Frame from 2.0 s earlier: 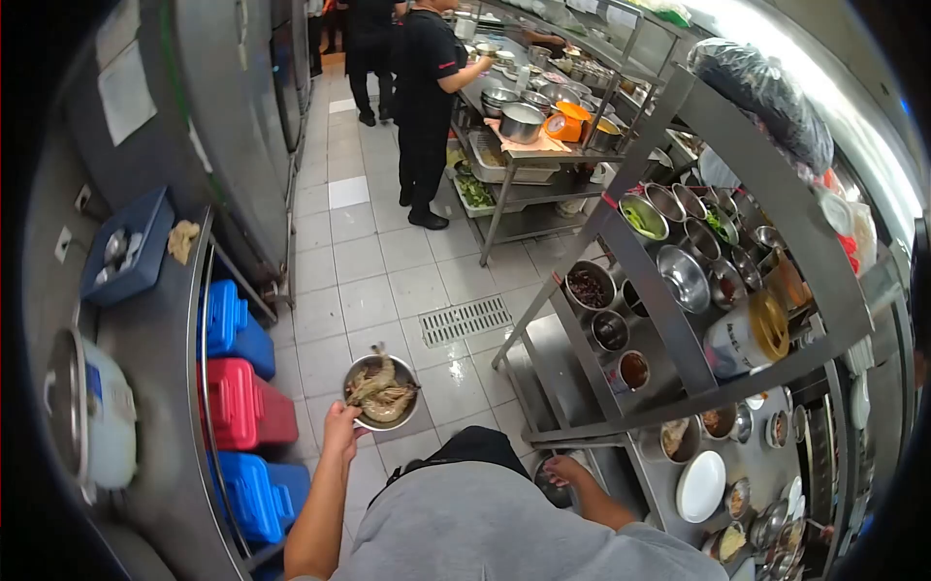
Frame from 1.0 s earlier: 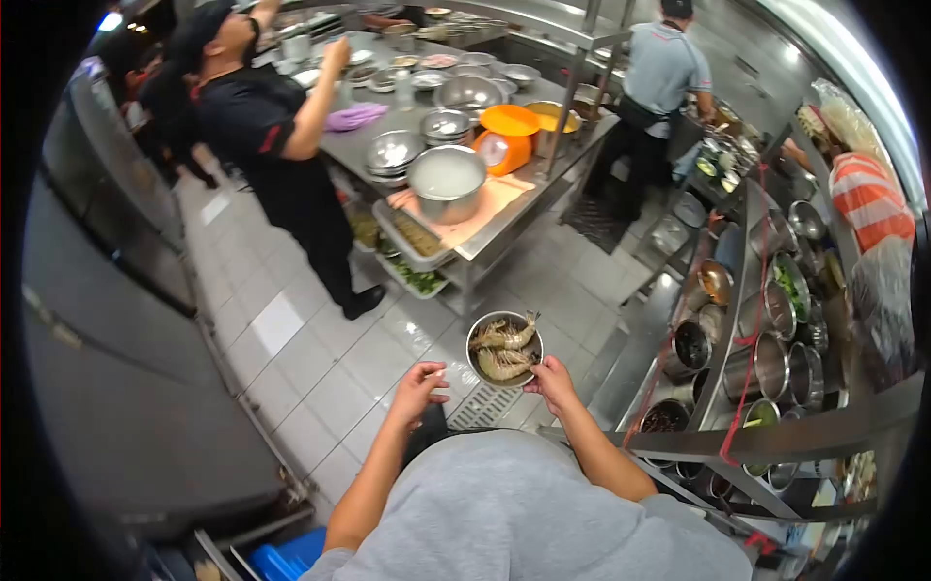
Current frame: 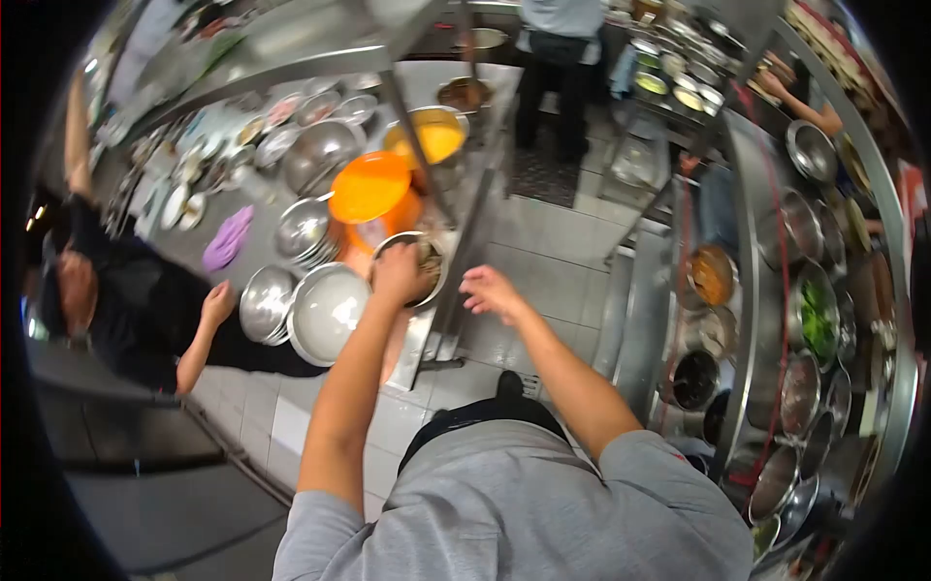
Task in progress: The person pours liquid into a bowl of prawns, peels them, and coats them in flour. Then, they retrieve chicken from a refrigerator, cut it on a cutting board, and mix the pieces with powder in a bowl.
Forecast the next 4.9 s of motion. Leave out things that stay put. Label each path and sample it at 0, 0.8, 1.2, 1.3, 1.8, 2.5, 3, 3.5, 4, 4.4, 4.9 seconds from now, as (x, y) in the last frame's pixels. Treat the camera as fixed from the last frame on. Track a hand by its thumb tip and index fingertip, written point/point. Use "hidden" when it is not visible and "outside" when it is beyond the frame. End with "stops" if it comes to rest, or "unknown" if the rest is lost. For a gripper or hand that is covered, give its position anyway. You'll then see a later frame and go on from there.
raw prawn: hidden (401, 231) (427, 284) (427, 282) (445, 307) (359, 278) (404, 245) (421, 252) hidden hidden hidden
raw prawn: hidden hidden hidden hidden hidden hidden hidden hidden (422, 290) (430, 236) (464, 309)
left hand: (423, 269)/(416, 252) (407, 242)/(417, 232) (436, 279)/(440, 255) (438, 282)/(439, 257) (447, 307)/(456, 296) (349, 246)/(361, 247) (414, 244)/(412, 242) (422, 261)/(417, 249) (418, 276)/(421, 262) (399, 243)/(408, 234) (471, 304)/(478, 292)
right hand: (464, 284)/(466, 277) (708, 317)/(714, 317) (714, 326)/(715, 326) (716, 326)/(716, 328) (440, 298)/(444, 294) (421, 270)/(418, 260) (434, 306)/(417, 287) (435, 308)/(420, 289) (436, 302)/(424, 299) (416, 260)/(412, 246) (579, 299)/(578, 289)

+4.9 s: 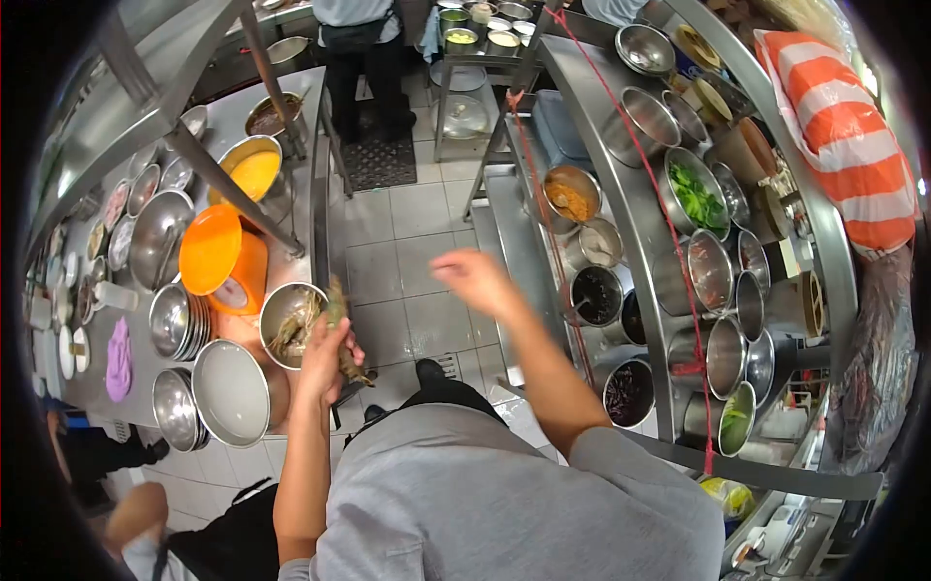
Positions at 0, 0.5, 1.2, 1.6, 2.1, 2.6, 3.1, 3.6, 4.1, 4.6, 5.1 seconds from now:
raw prawn: (340, 331) (375, 328) (301, 315) (269, 293) (278, 293) hidden hidden hidden hidden hidden hidden
raw prawn: hidden hidden hidden hidden hidden (288, 325) (327, 330) (373, 353) (349, 348) (269, 323) (270, 311)
left hand: (344, 325)/(347, 309) (366, 341)/(379, 304) (304, 327)/(286, 297) (278, 321)/(279, 297) (272, 327)/(278, 313) (292, 350)/(282, 305) (307, 347)/(324, 312) (366, 356)/(375, 330) (353, 361)/(349, 321) (276, 333)/(263, 307) (275, 341)/(276, 313)
right hand: (444, 272)/(440, 263) (589, 241)/(596, 242) (313, 328)/(305, 321) (328, 344)/(317, 345) (303, 321)/(299, 321) (297, 322)/(301, 317) (489, 256)/(489, 253) (588, 237)/(595, 240) (432, 306)/(433, 305) (305, 355)/(289, 349) (313, 319)/(311, 319)

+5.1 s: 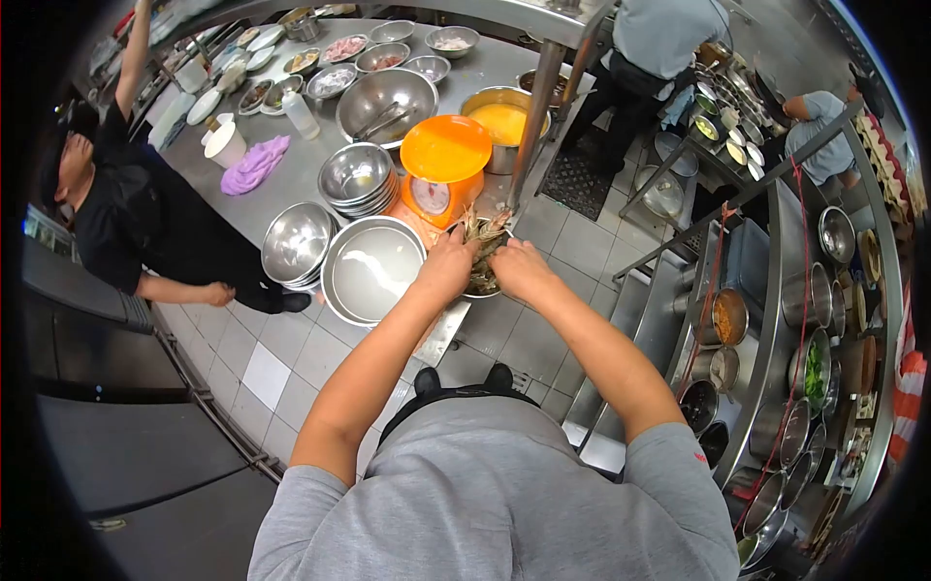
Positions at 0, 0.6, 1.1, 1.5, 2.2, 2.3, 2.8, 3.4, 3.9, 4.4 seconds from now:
small steel prawn bowl: (479, 260) (479, 260) (479, 260) (479, 260) (479, 260) (479, 260) (479, 260) (485, 263) (508, 278) (567, 339)
raw prawn: hidden hidden (514, 248) (565, 292) (569, 307) (562, 307) (551, 304) (493, 249) hidden hidden
left hand: (460, 262)/(477, 242) (465, 266)/(479, 250) (501, 285)/(514, 237) (574, 283)/(587, 276) (581, 300)/(578, 307) (575, 299)/(574, 304) (553, 309)/(562, 293) (484, 259)/(487, 223) (512, 293)/(534, 246) (585, 352)/(587, 308)
right hand: (503, 271)/(498, 269) (510, 299)/(496, 287) (518, 244)/(514, 244) (620, 287)/(626, 273) (711, 363)/(714, 367) (714, 365)/(716, 370) (573, 298)/(573, 293) (518, 267)/(517, 270) (540, 295)/(537, 281) (603, 363)/(623, 329)

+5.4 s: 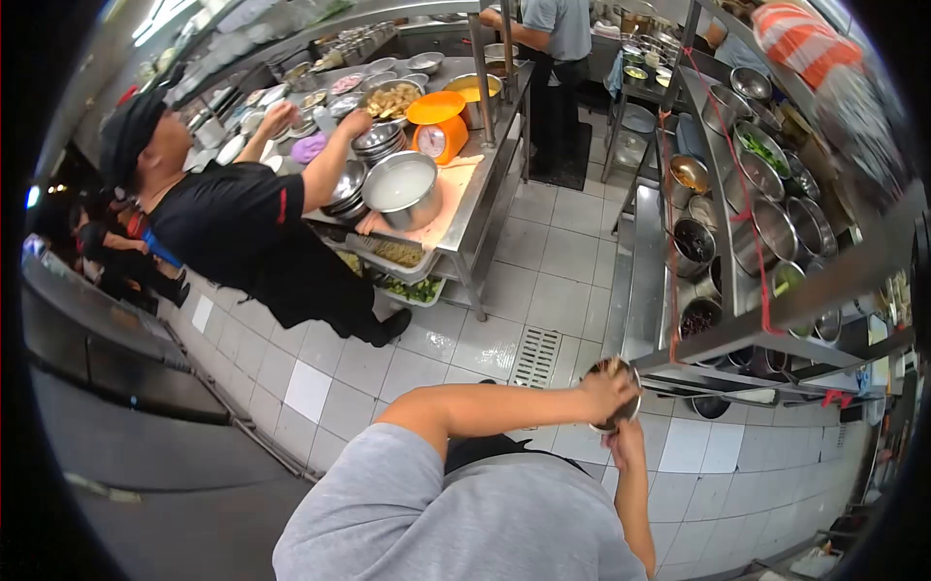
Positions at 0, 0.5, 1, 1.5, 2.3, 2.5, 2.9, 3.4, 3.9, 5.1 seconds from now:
small steel prawn bowl: (611, 395) (722, 491) (769, 524) (811, 498) (873, 424) (884, 410) (889, 384) (888, 381) (888, 381) (896, 382)
left hand: (606, 413)/(643, 387) (746, 499)/(759, 482) (813, 500)/(808, 502) (845, 478)/(845, 478) (894, 411)/(893, 410) (901, 401)/(901, 401) (904, 390)/(903, 389) (906, 387)/(904, 387) stops
right hand: (619, 418)/(616, 409) (734, 522)/(735, 512) (789, 541)/(788, 537) (831, 521)/(828, 520) (868, 474)/(865, 475) (851, 494)/(848, 494) (870, 487)/(869, 487) unknown

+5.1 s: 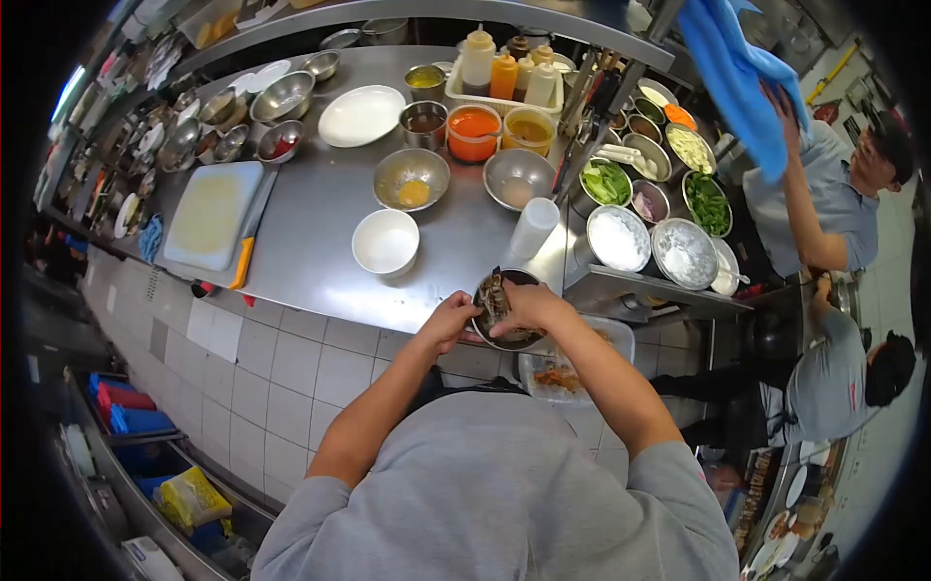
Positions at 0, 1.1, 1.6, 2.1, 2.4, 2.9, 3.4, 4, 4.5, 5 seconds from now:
raw prawn: hidden hidden hidden (508, 297) (614, 230) (602, 243) (609, 244) (613, 237) stops
left hand: (481, 308)/(473, 306) (485, 309)/(481, 303) (483, 306)/(475, 305) (464, 284)/(477, 300) (443, 300)/(455, 316) (418, 317)/(432, 332) (412, 325)/(427, 339) (472, 308)/(475, 310) (469, 310)/(471, 312) (470, 314)/(468, 313)
right hand: (497, 336)/(509, 289) (487, 296)/(502, 283) (491, 324)/(503, 301) (508, 304)/(516, 288) (630, 235)/(626, 233) (620, 224)/(620, 226) (610, 256)/(614, 230) (617, 250)/(621, 225) (621, 245)/(625, 226) (617, 248)/(616, 224)

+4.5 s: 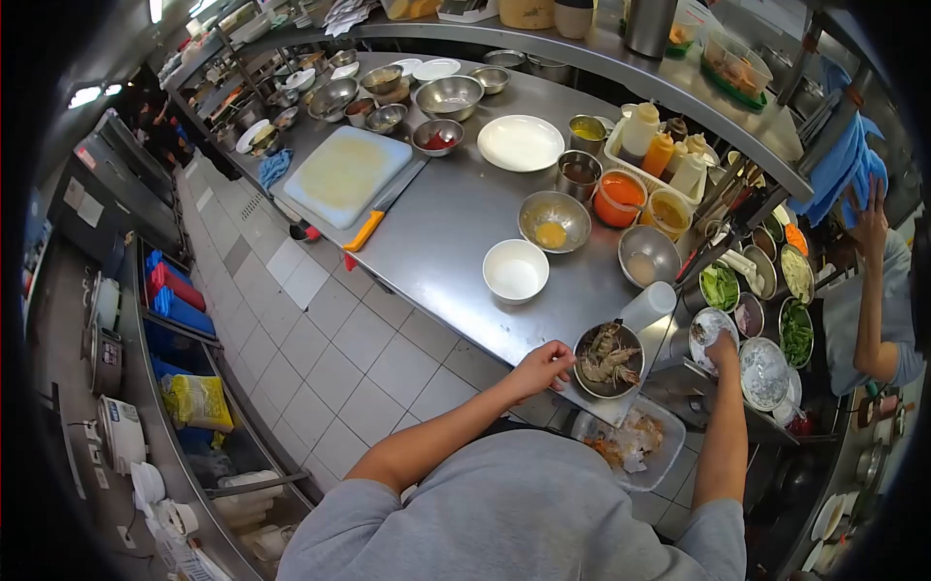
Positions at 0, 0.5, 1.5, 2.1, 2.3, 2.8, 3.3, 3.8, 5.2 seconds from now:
small steel prawn bowl: (608, 360) (608, 360) (608, 361) (716, 327) (732, 324) (749, 288) (648, 361) (583, 336) (592, 334)
raw prawn: (708, 338) (710, 338) (716, 342) (745, 343) (739, 346) (754, 354) (637, 357) (589, 340) (589, 340)
left hand: (573, 361)/(573, 362) (571, 364)/(568, 362) (582, 364)/(574, 360) (704, 318)/(699, 313) (724, 312)/(722, 306) (730, 294)/(731, 289) (629, 354)/(621, 351) (559, 339)/(552, 339) (561, 349)/(557, 328)
right hand: (712, 348)/(721, 331) (708, 349)/(715, 327) (722, 348)/(728, 334) (750, 360)/(754, 349) (745, 360)/(750, 350) (759, 364)/(772, 354) (685, 372)/(682, 344) (719, 358)/(718, 354) (722, 354)/(718, 353)

